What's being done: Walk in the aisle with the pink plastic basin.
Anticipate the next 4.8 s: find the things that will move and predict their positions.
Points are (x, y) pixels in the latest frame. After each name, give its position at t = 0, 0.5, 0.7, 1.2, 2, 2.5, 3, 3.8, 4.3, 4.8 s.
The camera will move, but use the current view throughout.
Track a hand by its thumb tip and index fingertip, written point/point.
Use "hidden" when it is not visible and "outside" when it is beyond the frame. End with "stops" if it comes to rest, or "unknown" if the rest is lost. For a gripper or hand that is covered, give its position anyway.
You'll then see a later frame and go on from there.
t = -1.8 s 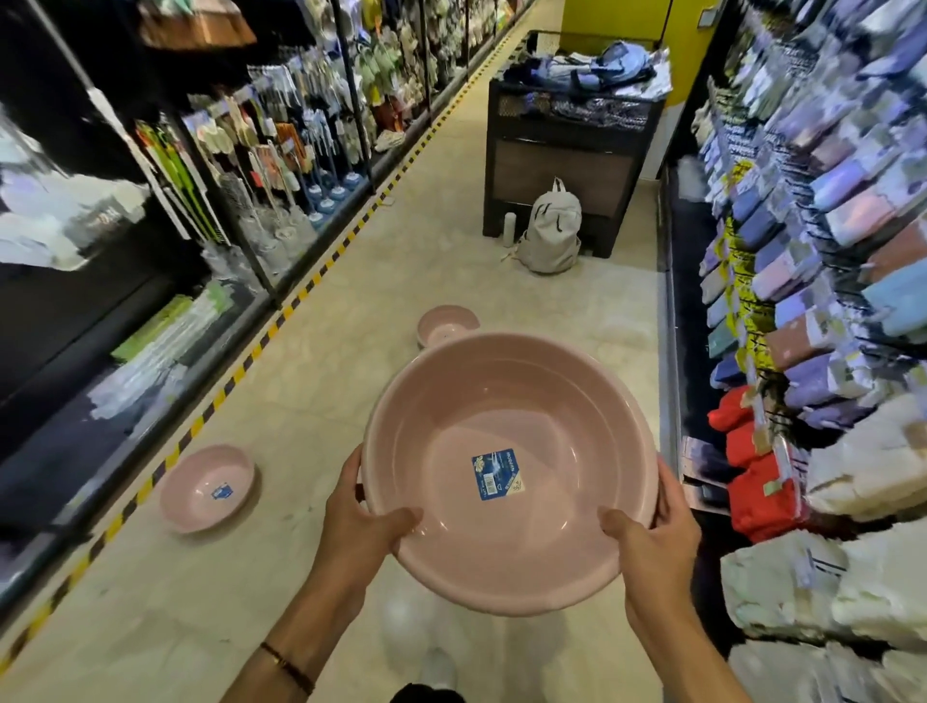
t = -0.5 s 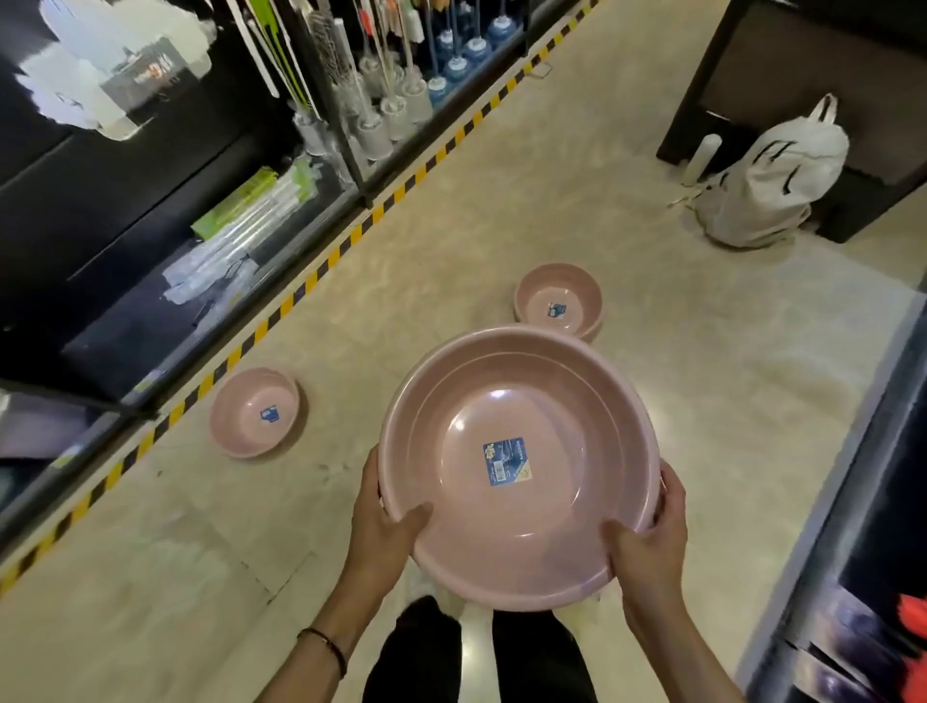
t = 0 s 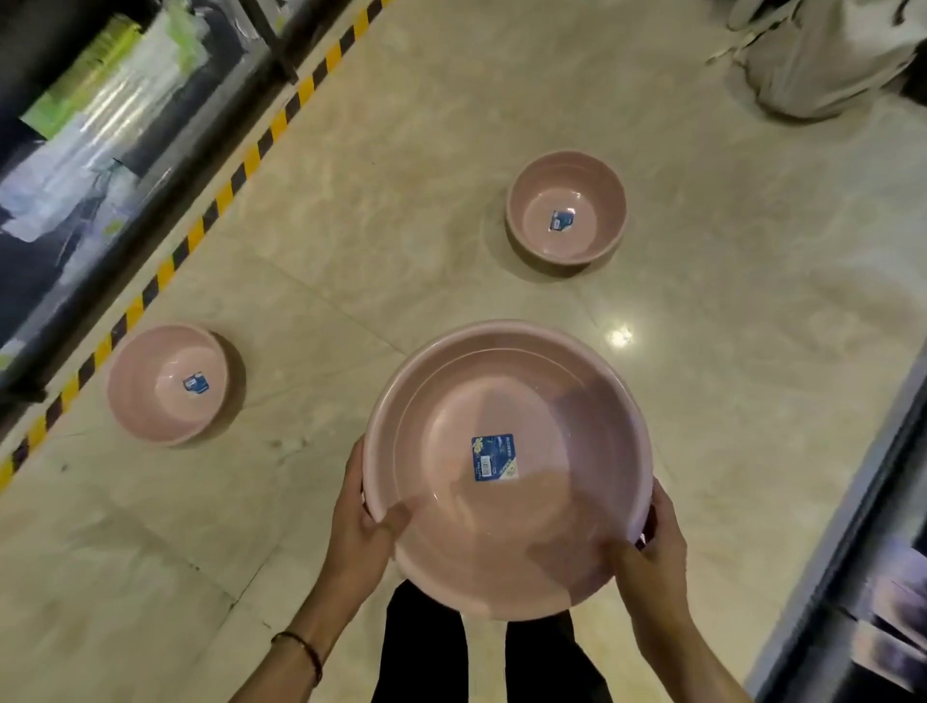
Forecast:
pink plastic basin: (507, 468) (488, 435) (485, 435) (484, 442) (490, 449) (491, 439) (440, 457) hidden hidden hidden
left hand: (422, 500)/(387, 431) (433, 455)/(412, 417) (435, 455)/(414, 422) (436, 462)/(417, 433) (441, 472)/(416, 439) (423, 471)/(389, 429) (328, 531)/(236, 451) unknown
right hand: (607, 544)/(623, 466) (541, 482)/(551, 438) (533, 475)/(543, 437) (527, 480)/(540, 445) (536, 476)/(548, 445) (555, 469)/(565, 426) (585, 495)/(609, 384) unknown

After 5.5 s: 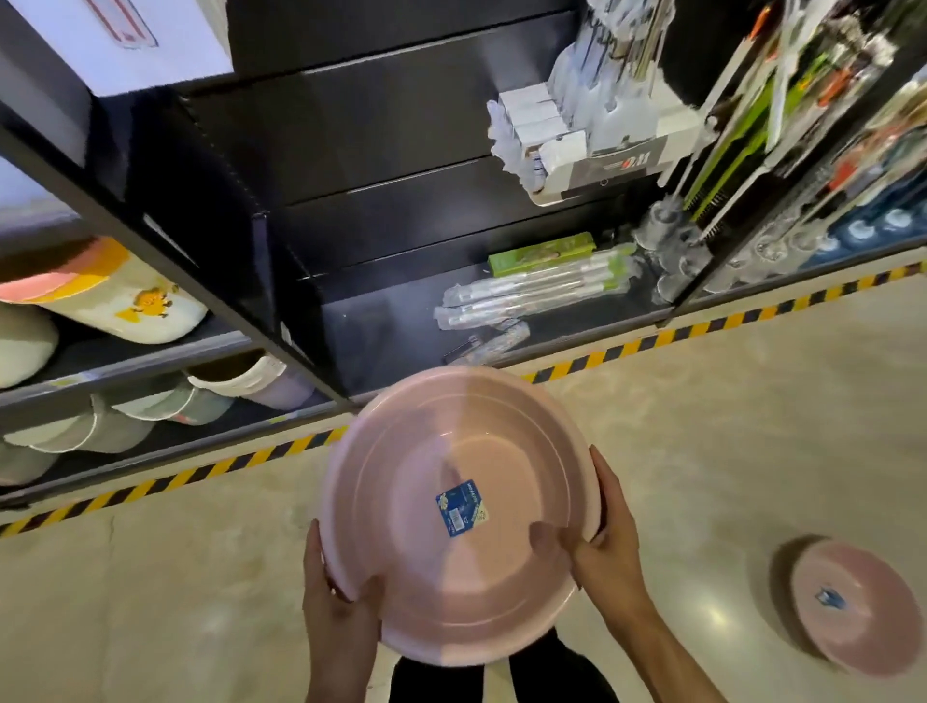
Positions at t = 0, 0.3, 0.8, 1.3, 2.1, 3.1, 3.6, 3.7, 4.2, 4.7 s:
pink plastic basin: (461, 515) (458, 490) (475, 491) (466, 489) (453, 479) (459, 465) (479, 428) (484, 422) (578, 350) (791, 368)
left hand: (399, 574)/(321, 517) (397, 531)/(348, 479) (429, 518)/(401, 491) (428, 521)/(407, 492) (419, 514)/(395, 494) (423, 503)/(395, 469) (434, 468)/(394, 424) (441, 458)/(396, 412) (491, 419)/(424, 327) (600, 402)/(561, 249)
right hand: (541, 534)/(583, 451) (515, 501)/(560, 452) (514, 499)/(536, 471) (507, 501)/(517, 473) (491, 486)/(504, 463) (503, 483)/(522, 452) (536, 452)/(565, 411) (548, 443)/(579, 397) (675, 406)/(746, 326) outside

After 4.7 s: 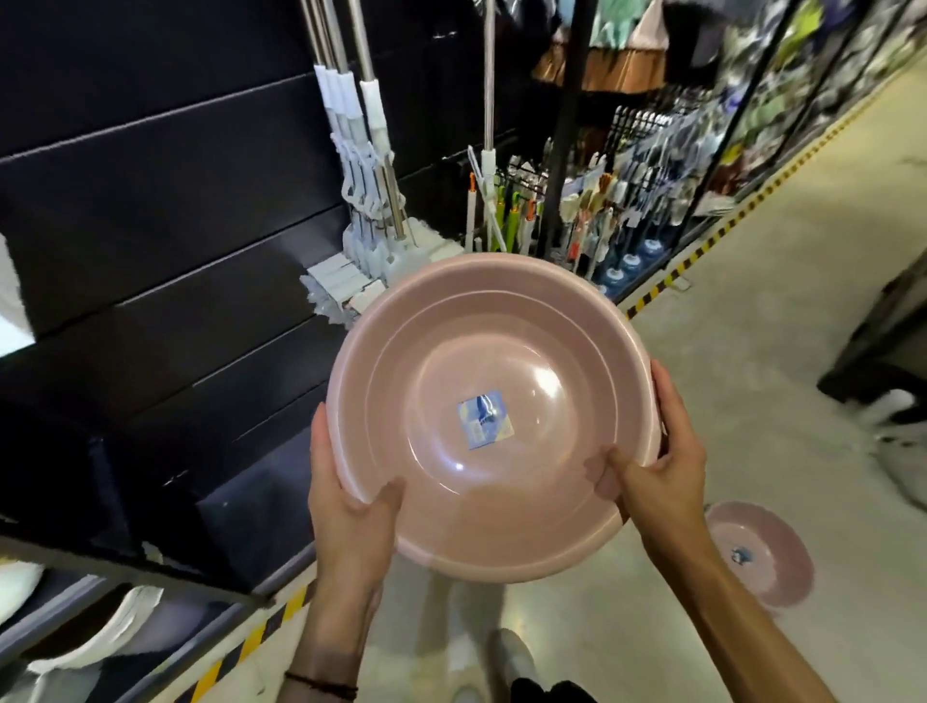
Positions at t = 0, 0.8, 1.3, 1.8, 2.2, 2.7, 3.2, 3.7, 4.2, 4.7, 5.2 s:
pink plastic basin: (492, 416) outside outside outside (904, 464) (799, 519) (766, 530) (765, 538) (762, 539) (767, 537) (818, 501)
left hand: (401, 488)/(327, 398) (833, 522)/(834, 398) outside outside/(897, 370) (839, 440)/(823, 393) (740, 499)/(749, 463) (715, 518)/(716, 483) (712, 523)/(713, 489) (715, 529)/(707, 492) (719, 527)/(722, 496) (769, 491)/(749, 453)
right hand: (604, 452)/(652, 359) outside outside outside outside (831, 572)/(877, 569) (795, 581)/(827, 575) (791, 585)/(822, 588) (791, 581)/(833, 584) (805, 587)/(831, 571) (869, 548)/(901, 531)

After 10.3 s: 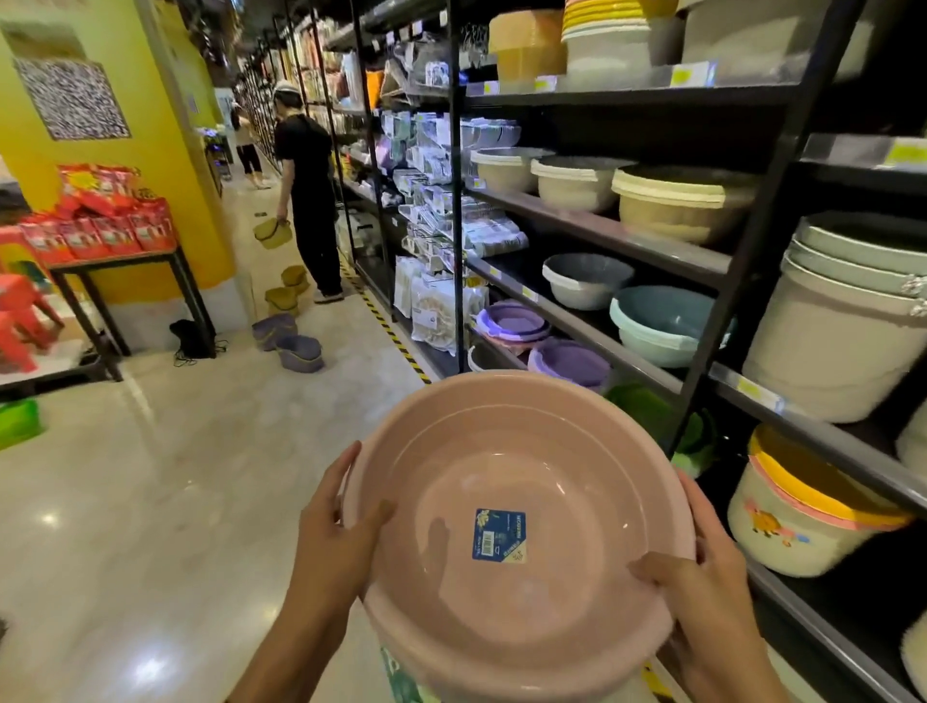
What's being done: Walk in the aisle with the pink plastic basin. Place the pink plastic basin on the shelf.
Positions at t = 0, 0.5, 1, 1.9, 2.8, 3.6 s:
pink plastic basin: (519, 533) (433, 362) (399, 284) (406, 222) (454, 225) (490, 227)
left hand: (388, 500)/(362, 441) (365, 344)/(358, 310) (362, 267)/(363, 243) (394, 216)/(399, 201) (435, 217)/(442, 207) (476, 220)/(476, 220)
right hand: (613, 569)/(665, 467) (492, 382)/(528, 328) (434, 298)/(460, 258) (423, 233)/(424, 202) (470, 238)/(487, 227) (505, 233)/(508, 235)

